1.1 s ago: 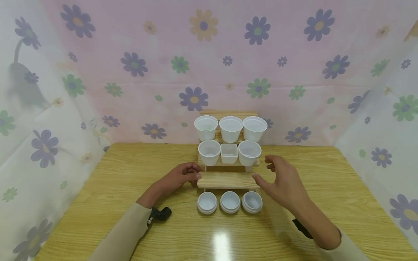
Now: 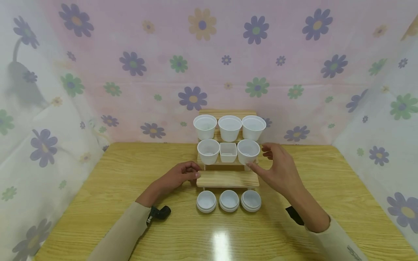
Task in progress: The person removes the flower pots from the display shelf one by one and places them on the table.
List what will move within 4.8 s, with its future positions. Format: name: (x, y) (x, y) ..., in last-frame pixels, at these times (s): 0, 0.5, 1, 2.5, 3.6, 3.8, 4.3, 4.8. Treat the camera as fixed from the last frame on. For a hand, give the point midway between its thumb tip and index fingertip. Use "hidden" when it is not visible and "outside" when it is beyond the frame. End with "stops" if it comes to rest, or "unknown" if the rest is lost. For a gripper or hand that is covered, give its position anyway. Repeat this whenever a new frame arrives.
round white plastic flower pot: (248, 152) (248, 152) (249, 152) (250, 152) (258, 160) (259, 161) (258, 163) (261, 168)
right hand: (251, 157) (249, 153) (247, 152) (246, 152) (255, 159) (256, 159) (255, 162) (256, 166)

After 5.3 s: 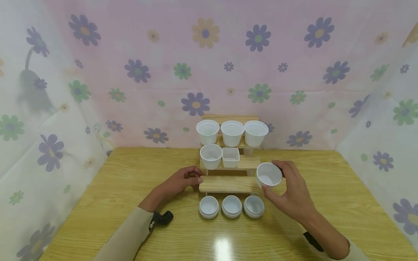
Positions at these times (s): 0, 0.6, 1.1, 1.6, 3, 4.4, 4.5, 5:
round white plastic flower pot: (268, 176) (270, 178) (270, 179) (272, 184) (277, 196) (275, 199) (276, 203) (276, 203)
right hand: (263, 174) (264, 177) (265, 180) (268, 185) (269, 195) (266, 196) (264, 194) (261, 189)

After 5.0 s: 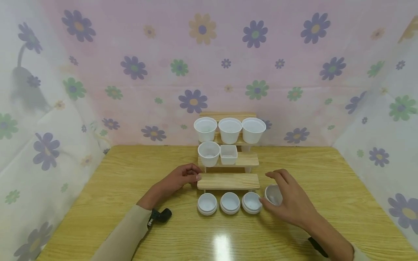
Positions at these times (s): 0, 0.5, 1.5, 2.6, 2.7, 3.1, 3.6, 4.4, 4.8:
right hand: (259, 186) (256, 181) (252, 176) (245, 170) (245, 169) (242, 166) (235, 160) (229, 156) (226, 154)

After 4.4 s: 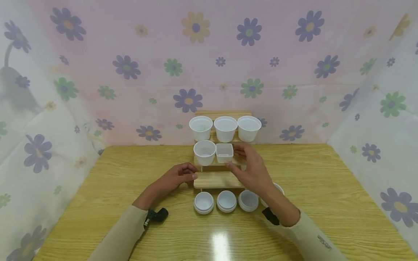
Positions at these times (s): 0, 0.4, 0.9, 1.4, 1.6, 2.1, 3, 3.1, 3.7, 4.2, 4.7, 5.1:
small square white flower pot: (224, 152) (224, 152) (224, 152) (225, 152) (226, 152) (230, 154) (243, 160) (246, 161) (250, 162) (254, 165) (265, 166) (272, 168)
right hand: (225, 155) (222, 153) (224, 151) (225, 151) (226, 152) (228, 153) (243, 160) (245, 161) (250, 162) (254, 164) (264, 166) (270, 167)

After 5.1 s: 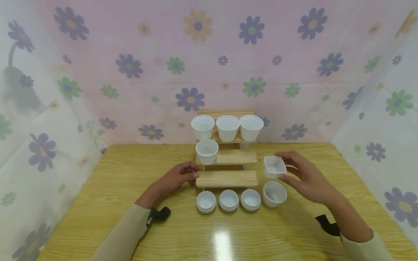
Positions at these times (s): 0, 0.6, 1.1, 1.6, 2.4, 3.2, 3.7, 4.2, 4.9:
small square white flower pot: (274, 167) (286, 174) (295, 178) (301, 185) (299, 192) (296, 193) stops
right hand: (272, 166) (284, 174) (292, 180) (299, 187) (296, 193) (293, 194) (291, 194) (290, 194) (286, 180)

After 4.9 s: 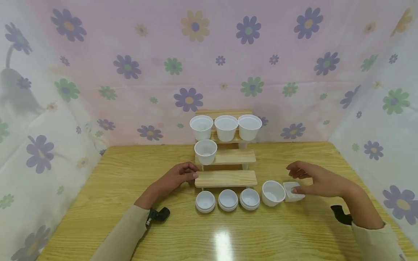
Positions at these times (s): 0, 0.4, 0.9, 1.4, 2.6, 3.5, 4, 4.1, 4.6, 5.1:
right hand: (285, 179) (279, 171) (265, 164) (256, 161) (237, 160) (232, 162) (225, 160) (224, 160) (220, 156) (214, 152)

